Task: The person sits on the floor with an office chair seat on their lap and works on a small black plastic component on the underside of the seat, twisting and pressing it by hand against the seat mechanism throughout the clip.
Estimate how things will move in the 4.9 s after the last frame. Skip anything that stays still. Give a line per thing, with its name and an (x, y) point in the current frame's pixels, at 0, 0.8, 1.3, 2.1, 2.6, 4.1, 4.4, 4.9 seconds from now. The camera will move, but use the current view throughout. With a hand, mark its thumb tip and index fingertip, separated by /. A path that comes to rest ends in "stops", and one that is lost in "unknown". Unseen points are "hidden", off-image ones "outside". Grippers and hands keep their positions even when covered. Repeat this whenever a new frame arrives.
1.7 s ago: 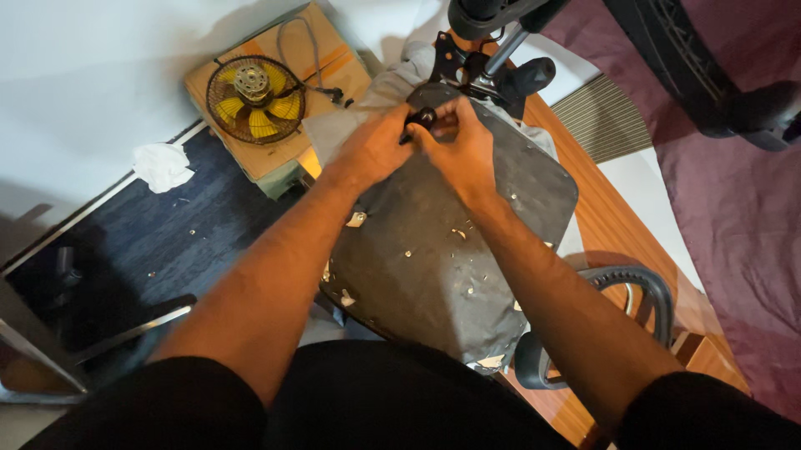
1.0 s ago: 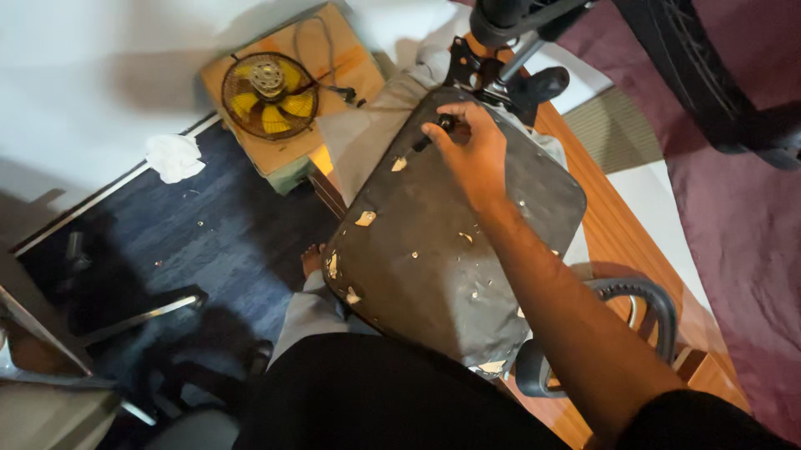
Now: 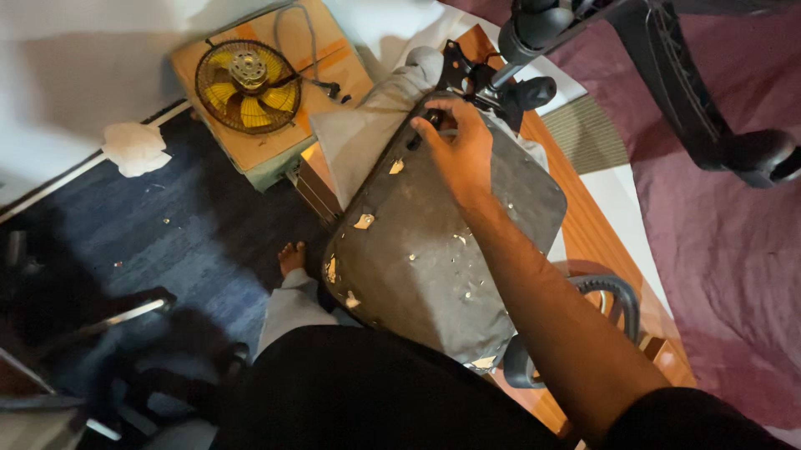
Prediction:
black-handled screwdriver: (427, 126) (430, 126) (438, 137) (442, 142) (438, 131) (437, 133) (440, 128) (432, 120)
left hand: (149, 186)/(153, 197) (257, 320)/(245, 319) (265, 304)/(254, 305) (289, 225)/(291, 217) (431, 147)/(424, 125) (430, 149)/(435, 124) (429, 145)/(433, 125) (427, 144)/(428, 121)
right hand: (416, 122)/(432, 107) (425, 124)/(435, 103) (436, 141)/(449, 108) (432, 142)/(452, 122) (435, 139)/(452, 115) (441, 144)/(446, 115) (441, 138)/(449, 110) (435, 133)/(444, 105)

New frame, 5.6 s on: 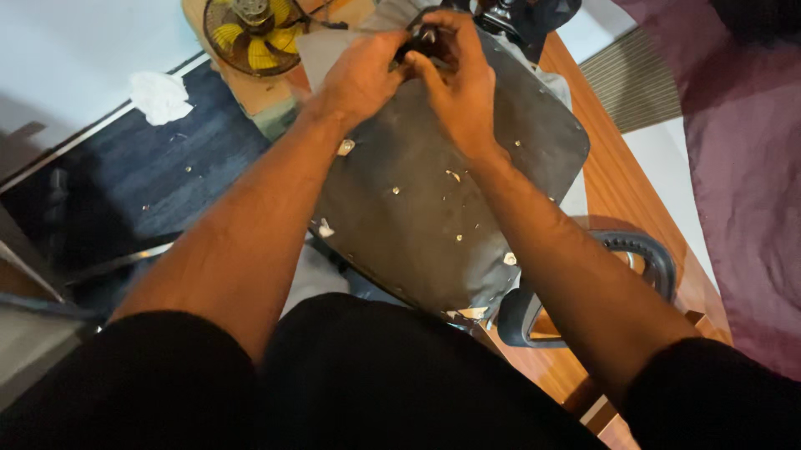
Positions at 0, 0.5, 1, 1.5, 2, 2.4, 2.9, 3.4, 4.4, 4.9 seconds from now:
black-handled screwdriver: (419, 41) (415, 134) (429, 161) (425, 156) (433, 162) (430, 164) (436, 165) (544, 261) (540, 280) (541, 284)
worn black office chair seat: (441, 169) (441, 169) (441, 169) (441, 169) (441, 169) (441, 169) (441, 169) (429, 178) (406, 180) (409, 179)
left hand: (417, 68)/(413, 43) (411, 162)/(405, 148) (426, 183)/(422, 166) (423, 179)/(419, 160) (425, 185)/(425, 166) (423, 184)/(421, 169) (422, 188)/(423, 170) (375, 260)/(366, 261) (386, 264)/(357, 241) (469, 286)/(472, 258)
right hand: (412, 59)/(430, 20) (418, 149)/(419, 114) (431, 178)/(437, 145) (428, 173)/(432, 140) (423, 174)/(447, 152) (428, 180)/(434, 151) (427, 179)/(440, 152) (558, 259)/(579, 238) (544, 282)/(562, 262) (539, 286)/(557, 268)

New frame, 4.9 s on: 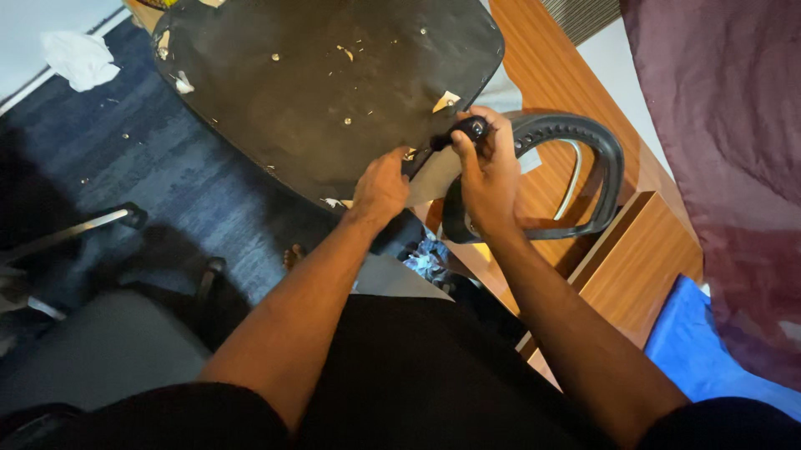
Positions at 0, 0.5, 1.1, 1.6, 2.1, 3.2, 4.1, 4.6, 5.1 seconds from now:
black-handled screwdriver: (459, 132) (438, 121) (443, 121) (444, 125) (489, 54) (497, 53) (490, 35) (489, 35) (482, 32)
worn black office chair seat: (328, 72) (323, 48) stops
left hand: (404, 177)/(405, 149) (440, 140)/(430, 121) (436, 135)/(433, 118) (427, 139)/(437, 122) (475, 78)/(465, 68) (481, 73)/(478, 57) (482, 58)/(478, 30) (482, 52)/(481, 26) (476, 52)/(475, 28)
right hand: (458, 135)/(472, 110) (443, 134)/(452, 87) (436, 132)/(445, 96) (434, 136)/(452, 105) (488, 72)/(507, 28) (489, 63)/(513, 32) (487, 34)/(504, 14) (484, 36)/(498, 8) (483, 36)/(493, 5)

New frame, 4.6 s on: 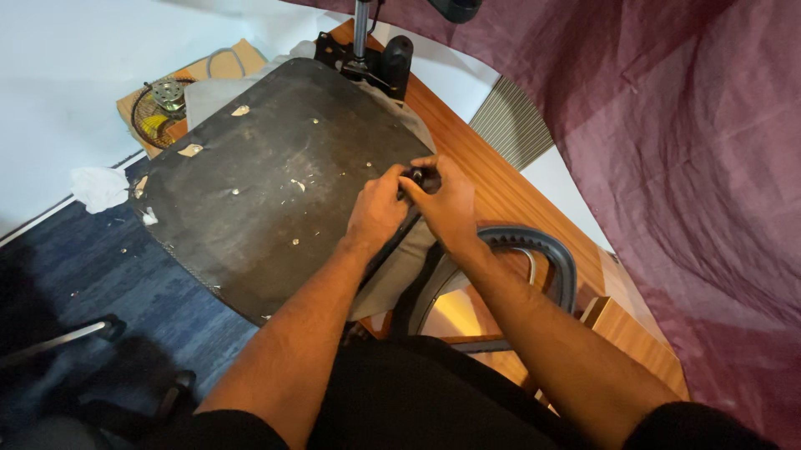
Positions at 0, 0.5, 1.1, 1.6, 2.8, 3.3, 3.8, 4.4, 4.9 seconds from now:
right hand: (405, 181)/(415, 160) (401, 182)/(407, 159) (411, 179)/(412, 167) (405, 179)/(418, 162) (402, 185)/(414, 164) (399, 192)/(409, 166) (400, 198)/(405, 167) (398, 191)/(404, 164) (408, 191)/(411, 161)

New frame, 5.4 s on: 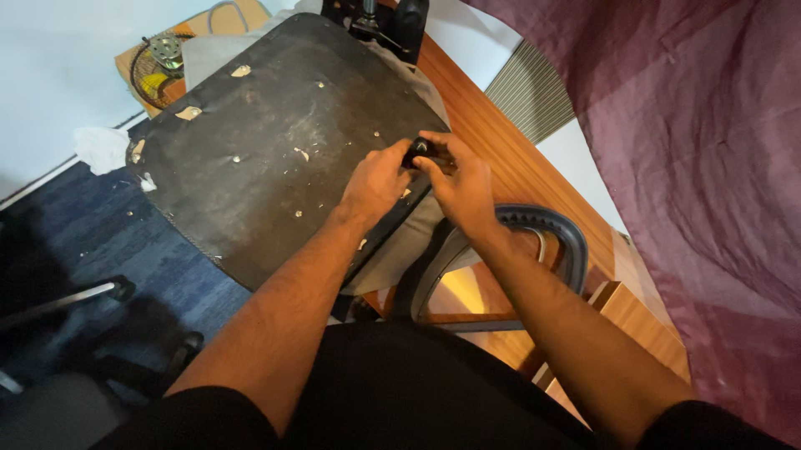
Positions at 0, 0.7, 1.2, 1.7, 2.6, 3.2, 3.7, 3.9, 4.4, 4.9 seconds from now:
black-handled screwdriver: (417, 151) (425, 154) (419, 159) (427, 160) (403, 161) (367, 204) (328, 211) (328, 199) (279, 163) (219, 117)
worn black office chair seat: (284, 153) (284, 153) (284, 153) (284, 153) (284, 153) (281, 167) (285, 163) (285, 163) (278, 158) (266, 144)
left hand: (413, 171)/(410, 155) (410, 172)/(416, 159) (404, 179)/(409, 164) (413, 177)/(417, 164) (304, 232)/(307, 220) (332, 278)/(332, 246) (307, 272)/(291, 235) (275, 268)/(257, 235) (219, 234)/(183, 209) (233, 180)/(235, 156)
right hand: (419, 161)/(425, 136) (423, 161)/(430, 136) (415, 167)/(423, 141) (428, 169)/(432, 141) (408, 165)/(423, 135) (374, 208)/(382, 174) (334, 223)/(340, 192) (331, 211)/(338, 179) (278, 169)/(284, 134) (223, 125)/(224, 90)

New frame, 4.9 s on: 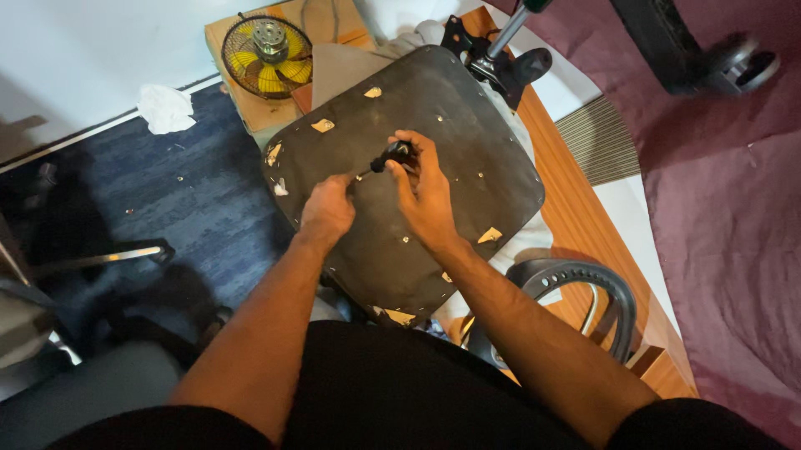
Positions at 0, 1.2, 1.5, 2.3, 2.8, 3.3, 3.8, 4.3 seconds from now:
black-handled screwdriver: (389, 157) (382, 156) (378, 153) (383, 147) (372, 138) (265, 106) stops
left hand: (349, 196)/(354, 173) (350, 209)/(356, 170) (372, 172)/(363, 152) (376, 164)/(374, 148) (368, 155)/(361, 140) (278, 127)/(276, 104) stops
right hand: (391, 165)/(402, 135) (378, 160)/(394, 135) (366, 158)/(387, 134) (379, 153)/(387, 125) (367, 145)/(375, 115) (271, 114)/(260, 79) (267, 111)/(259, 78) (264, 112)/(258, 80)

